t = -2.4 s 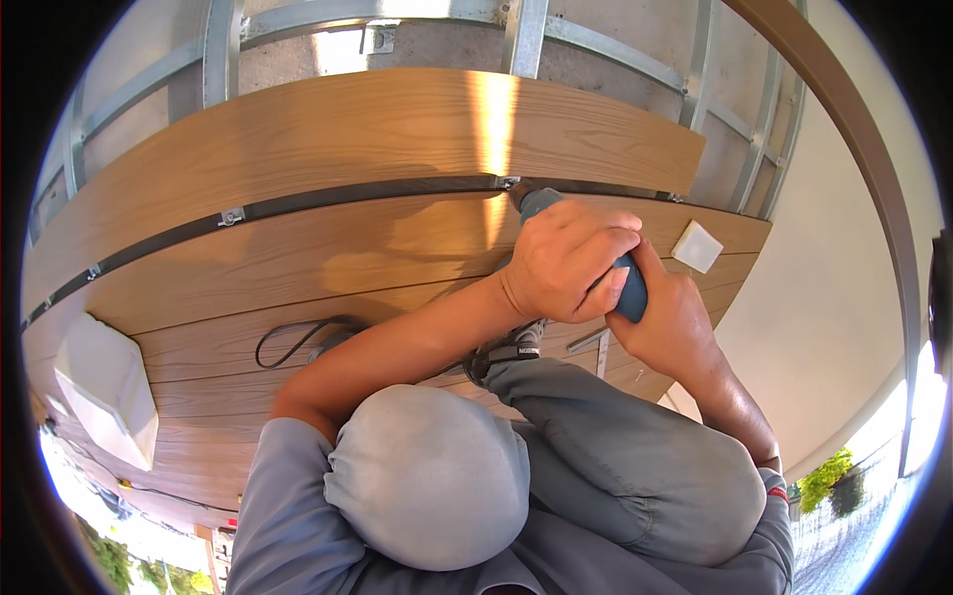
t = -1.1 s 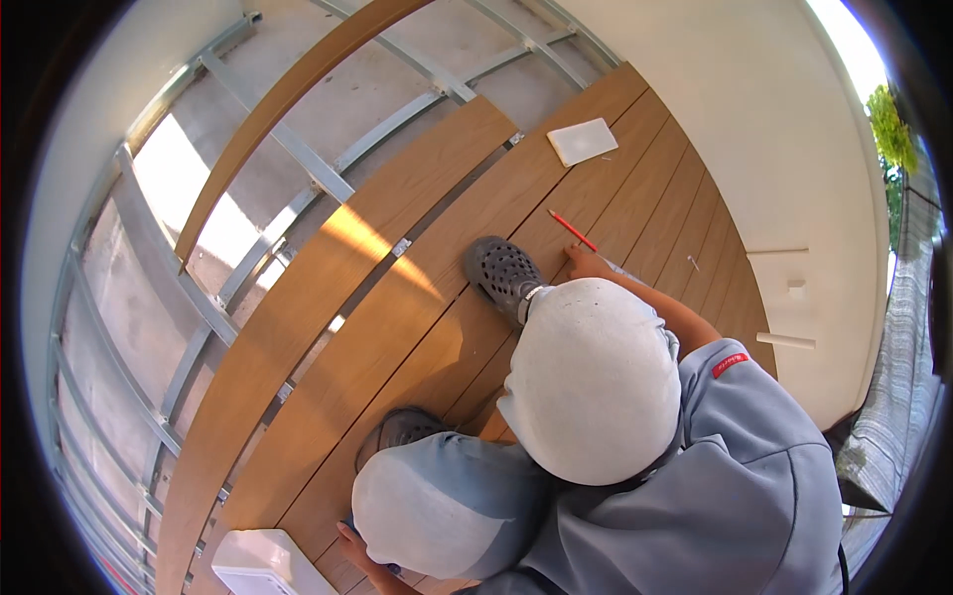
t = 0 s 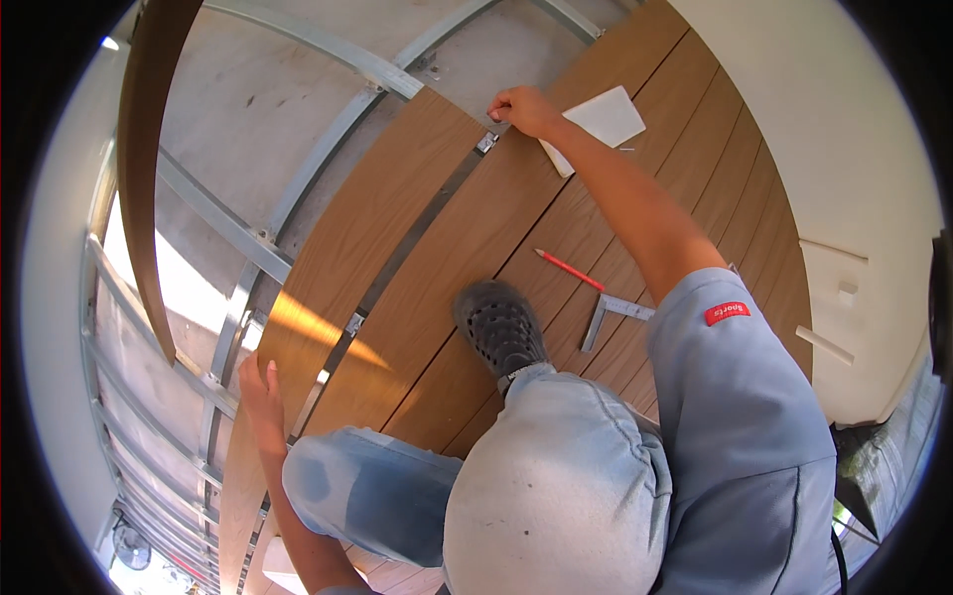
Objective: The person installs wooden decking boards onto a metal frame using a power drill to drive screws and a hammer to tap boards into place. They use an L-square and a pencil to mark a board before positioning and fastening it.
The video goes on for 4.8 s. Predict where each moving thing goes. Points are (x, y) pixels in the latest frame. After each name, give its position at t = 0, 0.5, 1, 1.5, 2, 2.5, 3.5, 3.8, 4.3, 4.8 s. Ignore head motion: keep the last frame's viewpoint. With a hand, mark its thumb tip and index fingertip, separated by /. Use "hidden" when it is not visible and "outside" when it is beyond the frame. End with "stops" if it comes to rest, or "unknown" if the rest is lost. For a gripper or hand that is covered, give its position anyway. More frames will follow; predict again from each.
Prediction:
left hand: (269, 363)/(257, 353) (286, 328)/(268, 322) (287, 327)/(271, 320) (288, 327)/(273, 321) (281, 326)/(276, 318) (282, 333)/(277, 324) (278, 319)/(279, 329) (277, 319)/(283, 326) (275, 326)/(277, 333) (269, 322)/(270, 329)
right hand: (487, 119)/(491, 114) (436, 106)/(450, 107) (461, 114)/(469, 115) (446, 128)/(448, 103) (470, 129)/(475, 127) (472, 135)/(478, 131) (478, 146)/(482, 139) (480, 143)/(488, 139) (475, 149)/(483, 145) (467, 144)/(471, 139)

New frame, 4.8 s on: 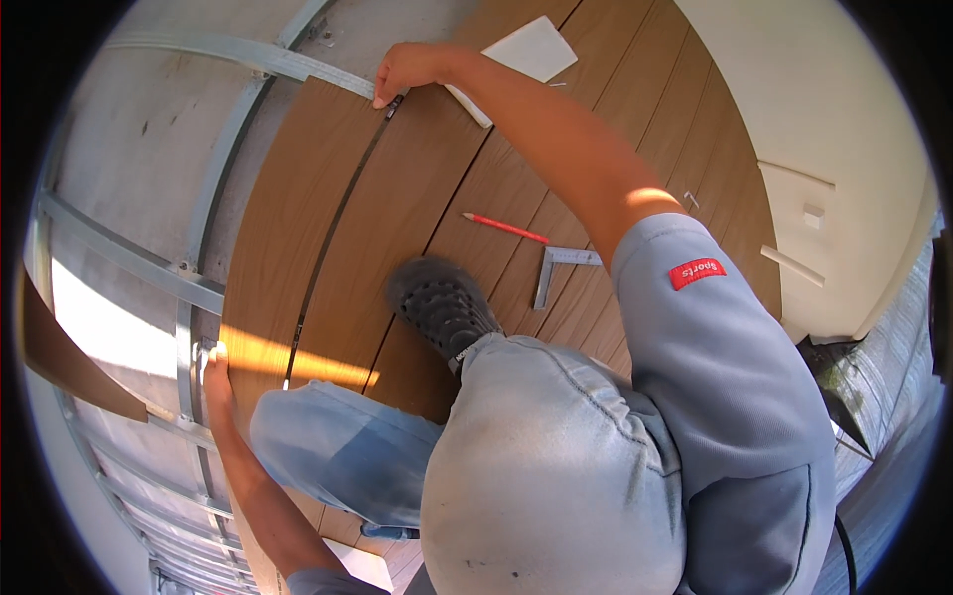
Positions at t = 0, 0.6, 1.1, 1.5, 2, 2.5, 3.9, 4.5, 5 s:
wide brown decking board: (259, 342) (255, 344) (266, 338) (247, 374) (253, 434) (250, 393) stops
white rectangular tapping block: (521, 58) (521, 58) (521, 58) (521, 58) (497, 74) (267, 266) (254, 285) (254, 285) (267, 253)
claw hammer with pale handle: hidden hidden hidden (459, 501) (459, 501) (459, 501) (465, 533) (245, 464) (216, 204)
left hand: (218, 345)/(223, 348) (214, 347)/(220, 347) (230, 340)/(230, 343) (243, 324)/(224, 324) (323, 373)/(281, 369) (344, 468)/(342, 458) (472, 517)/(469, 522) (301, 458)/(272, 454) (289, 303)/(228, 290)
right hand: (376, 107)/(381, 100) (374, 108)/(379, 98) (528, 132)/(530, 127) (588, 209)/(593, 185) (521, 84)/(460, 44) (289, 238)/(219, 249) (329, 343)/(301, 354) (259, 455)/(269, 442) (248, 213)/(265, 201)

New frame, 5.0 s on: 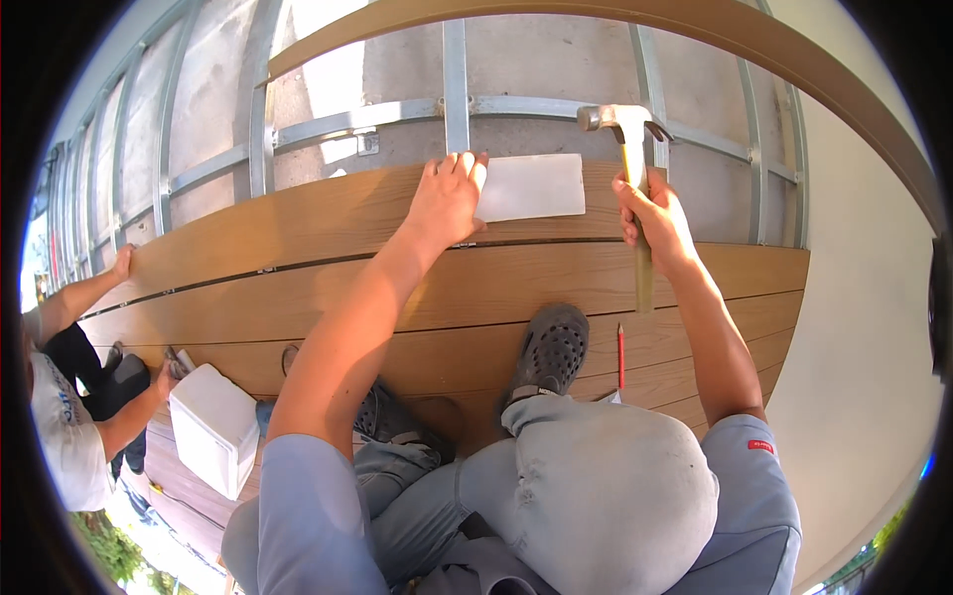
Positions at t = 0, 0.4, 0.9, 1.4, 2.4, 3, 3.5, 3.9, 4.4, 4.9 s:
white rectangular tapping block: (527, 187) (483, 138) (466, 134) (472, 138) (464, 137) (464, 138) (481, 134) (499, 120) (479, 132) (399, 140)
claw hammer with pale handle: (633, 161) (609, 122) (501, 36) (587, 56) hidden hidden (487, 71) (514, 59) (479, 67) (388, 92)
left hand: (482, 223)/(480, 158) (433, 174)/(428, 107) (407, 148)/(405, 109) (413, 150)/(406, 132) (407, 151)/(401, 134) (407, 149)/(402, 137) (432, 152)/(424, 137) (441, 155)/(420, 143) (435, 155)/(420, 139) (357, 159)/(345, 150)
right hand: (620, 184)/(622, 192) (605, 144)/(618, 151) (522, 52)/(533, 44) (534, 52)/(531, 48) (503, 64)/(502, 63) (509, 51)/(511, 51) (518, 69)/(512, 69) (524, 62)/(521, 60) (499, 86)/(505, 80) (403, 119)/(412, 102)

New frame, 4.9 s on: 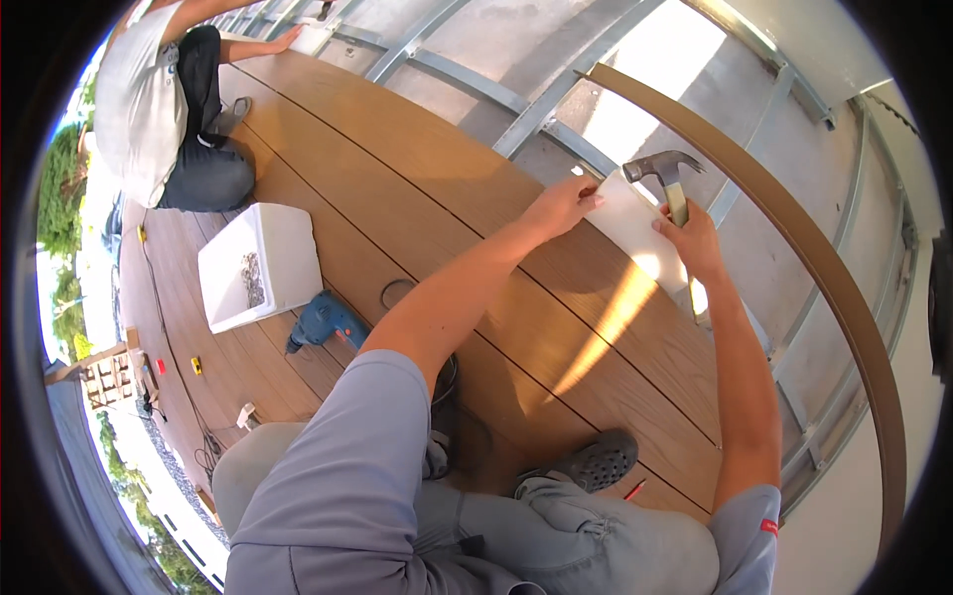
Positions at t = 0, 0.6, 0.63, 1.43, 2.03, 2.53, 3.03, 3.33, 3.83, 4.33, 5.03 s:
white rectangular tapping block: (637, 226) (515, 123) (512, 122) (510, 133) (516, 130) (510, 129) (489, 115) (545, 120) (603, 314) (584, 352) (581, 342)
claw hammer with pale handle: (675, 196) (550, 84) (546, 84) (534, 85) (595, 181) (723, 472) (700, 503) (697, 499) (698, 491) stops
left hand: (600, 208)/(593, 190) (530, 176)/(525, 144) (531, 175)/(525, 141) (523, 179)/(521, 151) (514, 170)/(519, 148) (503, 148)/(500, 124) (479, 101)/(497, 86) (545, 92)/(546, 89) (612, 280)/(610, 276) (573, 323)/(571, 306) (228, 281)/(229, 278)
right hand: (661, 221)/(673, 214) (538, 107)/(551, 106) (534, 108)/(546, 107) (563, 95)/(564, 92) (591, 210)/(611, 208) (702, 470)/(701, 480) (682, 490)/(678, 497) (682, 485)/(676, 489) (684, 476)/(672, 488) (636, 493)/(645, 497) (652, 464)/(660, 457)

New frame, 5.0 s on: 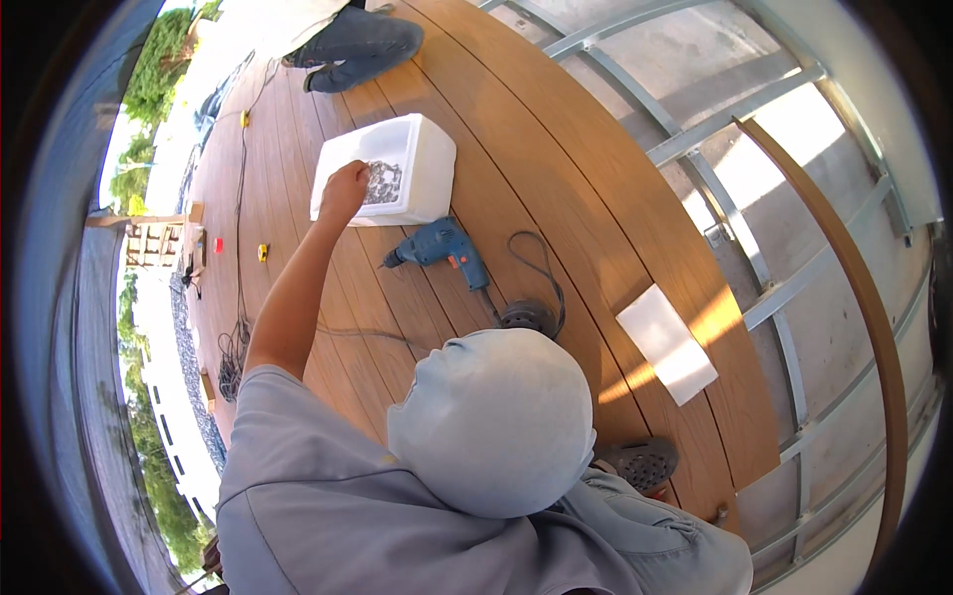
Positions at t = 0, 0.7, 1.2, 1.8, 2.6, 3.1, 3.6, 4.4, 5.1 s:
claw hammer with pale handle: (716, 518) (716, 518) (709, 523) (702, 529) (691, 537) (791, 440) (793, 334) (805, 341) (804, 354)
small metal decking clip: hidden hidden (375, 187) (506, 162) (756, 316) (751, 325) stops
left hand: (365, 170)/(365, 169) (397, 207)/(393, 196) (384, 188)/(380, 192) (505, 140)/(504, 144) (743, 303)/(747, 302) (740, 310)/(744, 313) (731, 289)/(710, 282) stops
right hand: (671, 492)/(680, 489) (707, 485)/(717, 483) (703, 488)/(714, 487) (673, 524)/(682, 530) (668, 534)/(666, 537) (765, 462)/(769, 465) (788, 366)/(789, 341) (798, 376)/(800, 348) (797, 382)/(797, 367)

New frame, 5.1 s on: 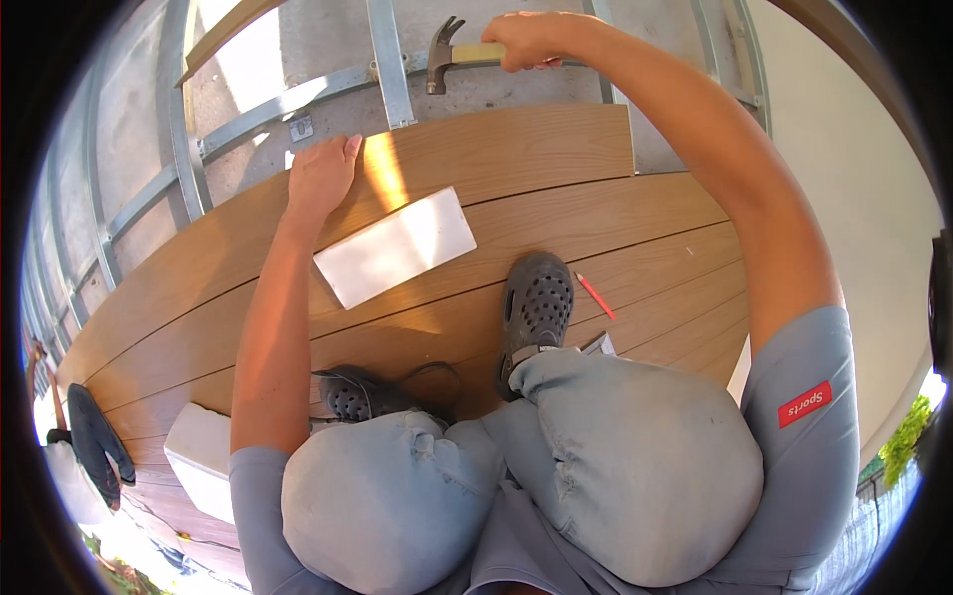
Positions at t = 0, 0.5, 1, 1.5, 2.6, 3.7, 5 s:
blue corded power drill: (277, 434) (277, 434) (277, 434) (277, 434) (277, 434) (349, 224) (530, 84)
claw hammer with pale handle: (471, 54) (587, 146) (617, 218) (589, 217) stops
small screw: hidden hidden hidden hidden hidden (187, 317) (404, 116)
left hand: (357, 138)/(341, 156) (366, 155)/(353, 123) (291, 343)/(275, 329) (231, 455)/(228, 455) (239, 432)/(239, 439) (179, 317)/(187, 305) (389, 107)/(408, 117)
right hand: (516, 64)/(498, 55) (586, 177)/(596, 169) (608, 233)/(627, 229) (548, 148)/(563, 141) (285, 430)/(295, 422) (486, 275)/(490, 210) (611, 144)/(596, 108)

